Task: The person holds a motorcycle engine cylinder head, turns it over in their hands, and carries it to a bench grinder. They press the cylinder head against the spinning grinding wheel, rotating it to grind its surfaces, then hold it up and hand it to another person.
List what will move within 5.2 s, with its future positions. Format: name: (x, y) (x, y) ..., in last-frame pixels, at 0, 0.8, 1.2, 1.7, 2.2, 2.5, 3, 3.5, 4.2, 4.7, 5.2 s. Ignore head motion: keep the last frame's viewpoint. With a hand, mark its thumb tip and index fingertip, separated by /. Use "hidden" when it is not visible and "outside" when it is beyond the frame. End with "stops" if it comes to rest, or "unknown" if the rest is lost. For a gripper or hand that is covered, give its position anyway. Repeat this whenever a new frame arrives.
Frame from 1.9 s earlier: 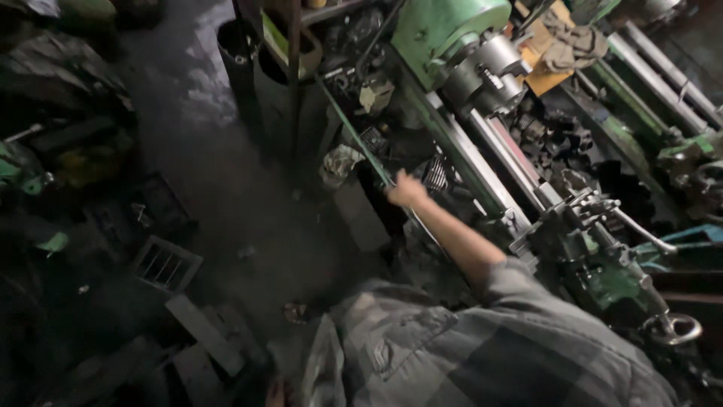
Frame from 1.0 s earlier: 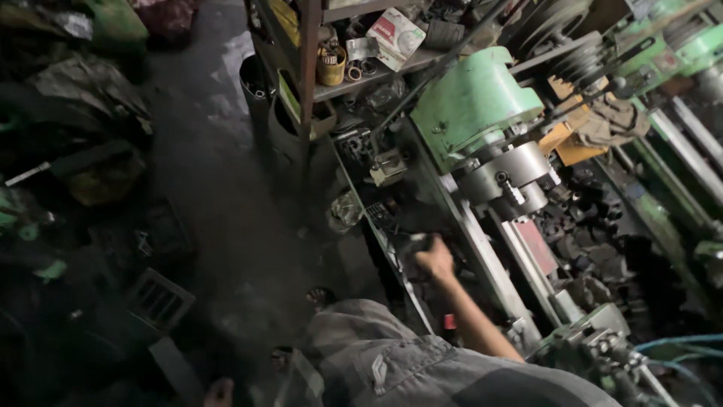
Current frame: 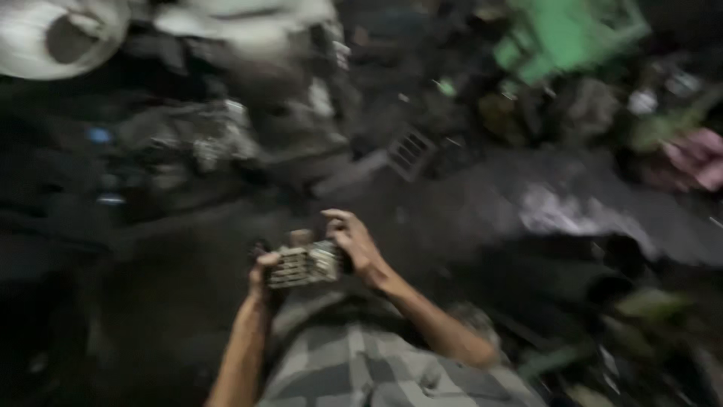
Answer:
finned metal engine cylinder head: (304, 265) (242, 198) (243, 169) (244, 157) (233, 162) (240, 157) (197, 158) (217, 165) (239, 167) (236, 162) (228, 153)
left hand: (274, 252)/(295, 242) (220, 183)/(230, 170) (219, 154)/(234, 153) (220, 135)/(239, 130) (214, 137)/(242, 138) (221, 135)/(246, 130) (189, 131)/(218, 134) (200, 144)/(230, 147) (228, 148)/(254, 154) (232, 144)/(262, 150) (226, 130)/(253, 148)
right hand: (340, 237)/(327, 217) (277, 186)/(264, 175) (282, 157)/(263, 162) (286, 149)/(274, 148) (275, 155)/(269, 148) (279, 152)/(274, 143) (245, 153)/(238, 153) (254, 170)/(247, 160) (271, 168)/(268, 159) (270, 162)/(269, 148) (270, 162)/(273, 157)

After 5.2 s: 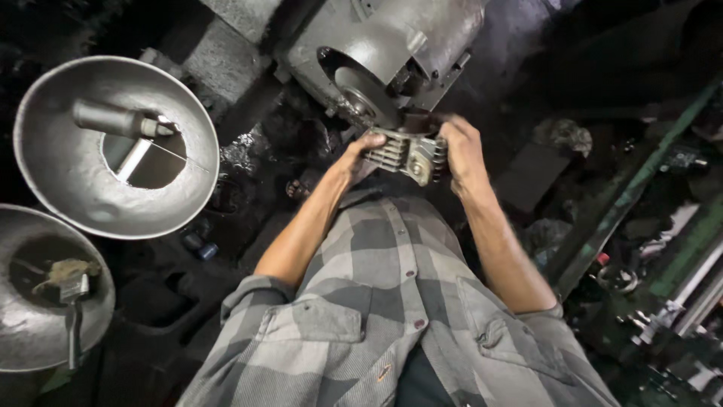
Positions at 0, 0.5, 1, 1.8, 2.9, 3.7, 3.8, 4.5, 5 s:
finned metal engine cylinder head: (406, 151) (403, 154) (399, 161) (394, 176) (407, 150) (411, 159) (412, 152) (395, 150) (393, 154)
left hand: (384, 131)/(406, 129) (383, 133)/(403, 127) (383, 136)/(409, 134) (353, 163)/(385, 151) (381, 139)/(384, 127) (381, 142)/(393, 125) (381, 138)/(399, 123) (361, 118)/(410, 126) (361, 116)/(410, 127)
right hand: (441, 131)/(428, 124) (439, 131)/(429, 131) (429, 135)/(429, 126) (437, 141)/(424, 130) (440, 114)/(415, 120) (447, 123)/(417, 117) (452, 113)/(419, 111) (436, 122)/(438, 104) (435, 128)/(433, 111)

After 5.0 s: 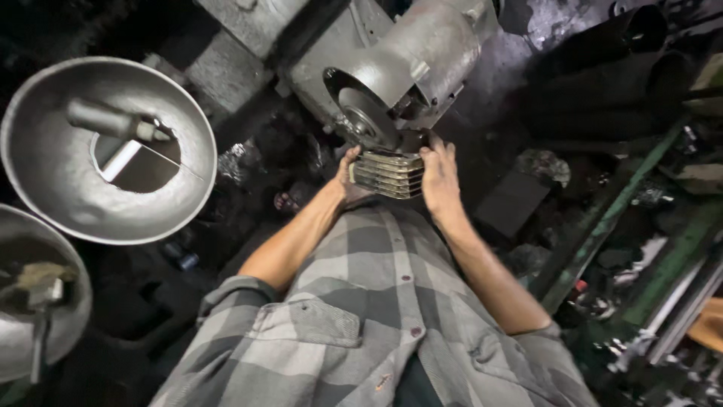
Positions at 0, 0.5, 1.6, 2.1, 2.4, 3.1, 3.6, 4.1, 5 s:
finned metal engine cylinder head: (387, 173) (372, 174) (407, 179) (401, 177) (392, 168) (405, 168) (389, 171) (388, 172) (375, 190)
left hand: (359, 135)/(405, 148) (348, 139)/(387, 151) (369, 158)/(378, 151) (365, 154)/(370, 153) (359, 149)/(364, 150) (382, 160)/(377, 137) (370, 156)/(389, 153) (369, 151)/(399, 151) (351, 171)/(383, 170)
right hand: (429, 151)/(427, 135) (417, 153)/(410, 145) (438, 147)/(417, 135) (433, 151)/(412, 145) (426, 139)/(406, 146) (402, 171)/(422, 131) (391, 169)/(412, 142) (389, 172)/(423, 137) (412, 178)/(410, 161)

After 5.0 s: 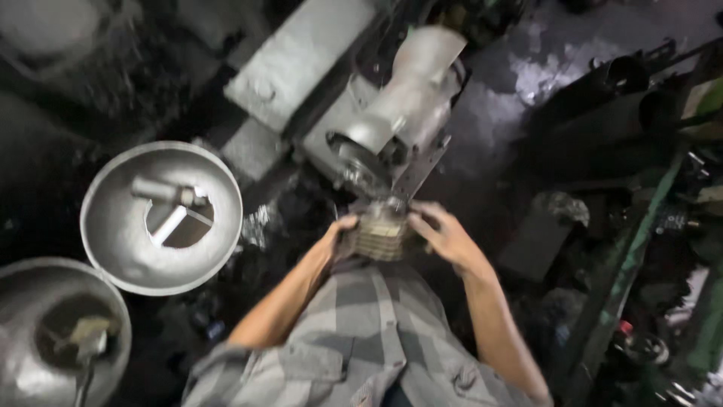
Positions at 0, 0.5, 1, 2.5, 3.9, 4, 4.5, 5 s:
finned metal engine cylinder head: (381, 232) (400, 237) (404, 224) (411, 212) (395, 232) (392, 248) (407, 234) (416, 212)
left hand: (358, 216)/(388, 215) (389, 234)/(370, 213) (388, 213)/(377, 207) (387, 198)/(408, 195) (367, 214)/(401, 204) (365, 234)/(394, 212) (405, 236)/(378, 217) (399, 208)/(388, 195)
right hand: (412, 217)/(411, 203) (429, 206)/(404, 212) (420, 192)/(402, 200) (430, 178)/(417, 189) (426, 203)/(420, 201) (441, 208)/(423, 208) (441, 216)/(416, 215) (444, 182)/(425, 184)

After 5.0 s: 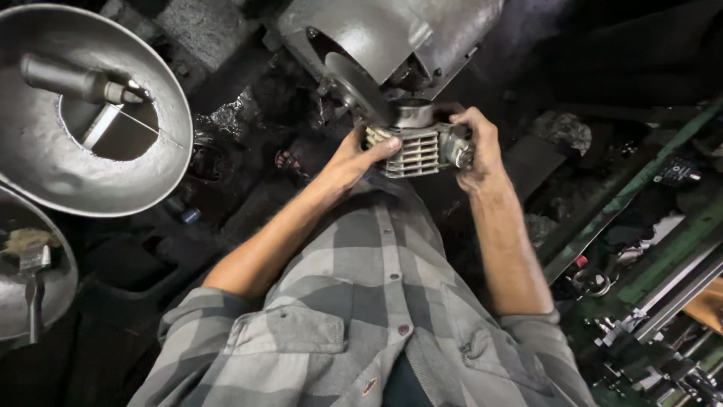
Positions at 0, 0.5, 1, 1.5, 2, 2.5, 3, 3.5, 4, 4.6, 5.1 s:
finned metal engine cylinder head: (416, 147) (376, 155) (373, 159) (426, 207) (373, 161) (408, 197) (369, 160) (415, 209) (357, 169) (384, 182) (373, 174)
left hand: (396, 142)/(385, 117) (350, 142)/(366, 118) (379, 169)/(338, 134) (394, 203)/(384, 154) (368, 163)/(343, 130) (368, 186)/(362, 162) (351, 157)/(333, 134) (375, 191)/(386, 158) (355, 186)/(320, 128) (342, 144)/(395, 155) (377, 186)/(354, 142)
right hand: (458, 115)/(434, 112) (418, 119)/(403, 119) (415, 135)/(396, 135) (469, 177)/(416, 147) (402, 127)/(386, 134) (453, 163)/(409, 149) (404, 133)/(383, 133) (453, 161)/(419, 149) (393, 133)/(380, 127) (476, 153)/(457, 150) (412, 156)/(392, 142)

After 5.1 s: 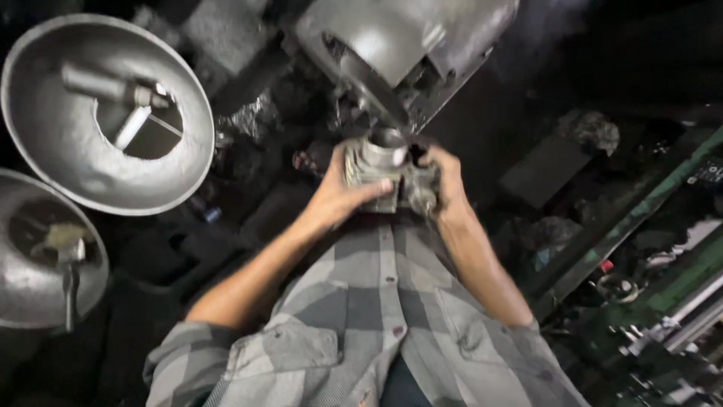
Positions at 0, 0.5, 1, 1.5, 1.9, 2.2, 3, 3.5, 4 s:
finned metal engine cylinder head: (387, 174) (433, 178) (454, 168) (419, 137) (379, 145) (375, 179) (424, 142) (371, 170) (434, 149)
left hand: (391, 186)/(368, 143) (414, 193)/(414, 135) (427, 177)/(438, 151) (394, 150)/(401, 151) (361, 159)/(375, 151) (349, 185)/(350, 139) (399, 145)/(407, 136) (352, 175)/(347, 141) (406, 156)/(413, 143)
right hand: (427, 156)/(407, 143) (501, 175)/(480, 147) (513, 161)/(481, 142) (465, 107)/(439, 106) (415, 111)/(390, 115) (420, 148)/(376, 142) (455, 137)/(440, 107) (413, 134)/(386, 129) (483, 156)/(471, 130)

